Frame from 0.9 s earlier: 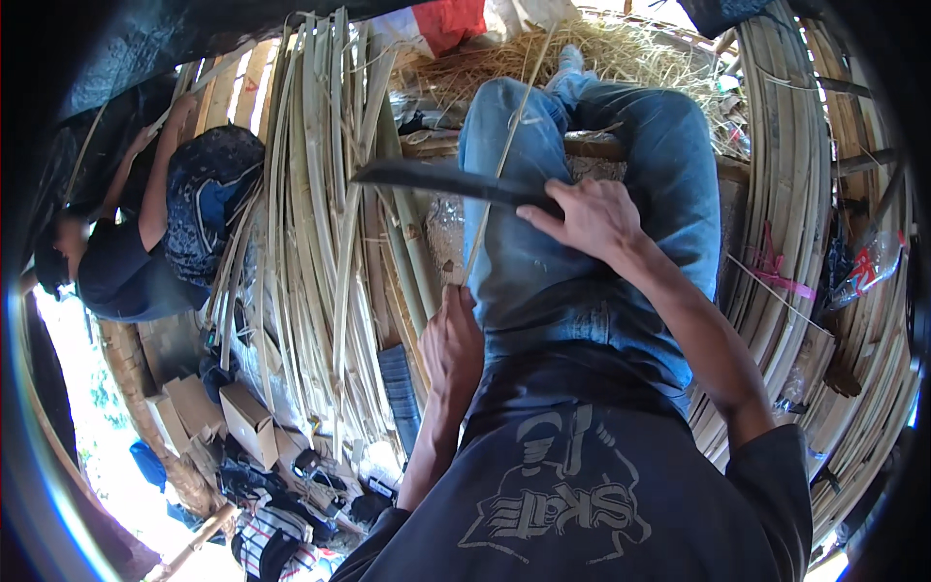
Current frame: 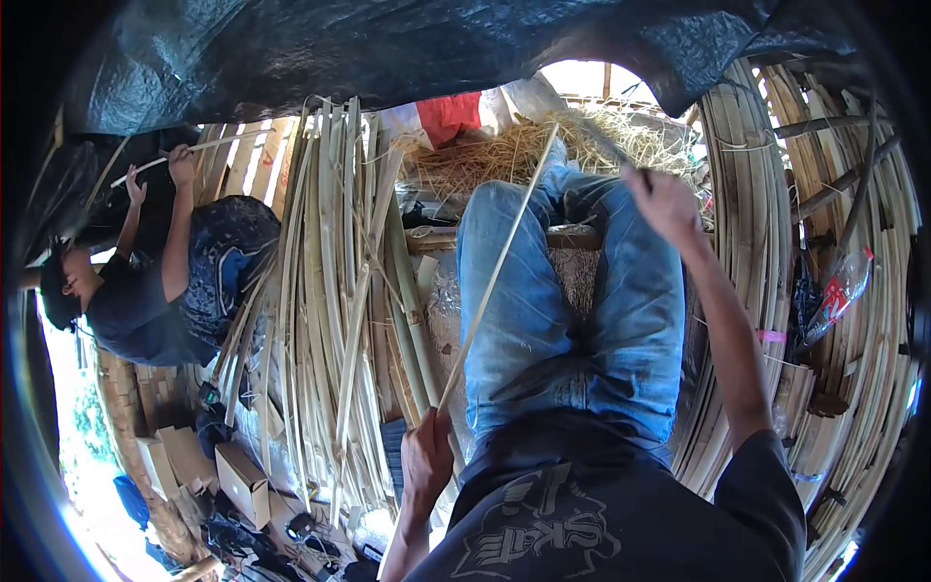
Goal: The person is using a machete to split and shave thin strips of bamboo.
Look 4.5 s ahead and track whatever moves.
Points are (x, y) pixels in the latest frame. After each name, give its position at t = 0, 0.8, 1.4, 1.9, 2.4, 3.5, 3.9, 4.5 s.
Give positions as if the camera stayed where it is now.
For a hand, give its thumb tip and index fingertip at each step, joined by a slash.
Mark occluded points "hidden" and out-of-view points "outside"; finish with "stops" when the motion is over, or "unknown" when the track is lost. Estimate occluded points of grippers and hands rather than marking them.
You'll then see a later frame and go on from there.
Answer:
black machete: (617, 154) (461, 285) (482, 223) (511, 180) (451, 288) (472, 271) (491, 187) (466, 266)
thin bamboo strip: (468, 338) (475, 294) (467, 391) (466, 355) (488, 284) (453, 406) (444, 424) (491, 319)
left hand: (440, 413)/(442, 426) (468, 350)/(478, 373) (447, 472)/(458, 494) (453, 418)/(471, 427) (474, 330)/(478, 350) (421, 489)/(423, 511) (411, 507)/(418, 526) (477, 365)/(483, 389)
right hand: (621, 181)/(638, 188) (508, 301)/(540, 291) (522, 244)/(555, 243) (544, 209)/(566, 249) (504, 311)/(534, 298) (517, 294)/(549, 283) (539, 215)/(554, 250) (517, 293)/(546, 287)

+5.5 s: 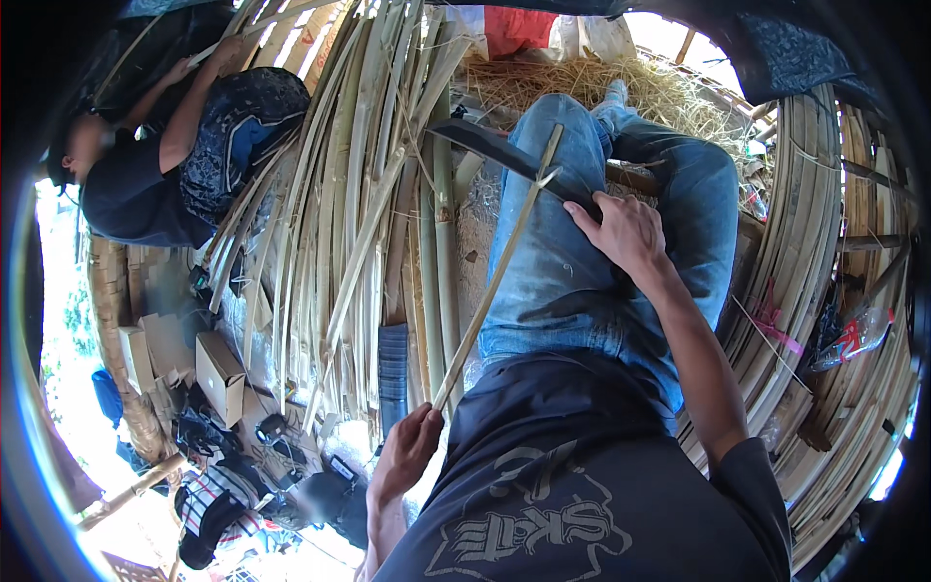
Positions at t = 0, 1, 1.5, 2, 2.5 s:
black machete: (521, 163) (739, 139) (721, 134) (731, 141) (730, 130)
thin bamboo strip: (473, 335) (499, 251) (434, 261) (436, 271) (437, 281)
left hand: (435, 412)/(433, 437) (473, 318)/(470, 323) (445, 287)/(428, 260) (546, 12)/outside (530, 21)/(519, 9)
right hand: (569, 206)/(604, 214) (724, 167)/(702, 162) (716, 162)/(692, 160) (725, 160)/(708, 156) (723, 160)/(708, 158)

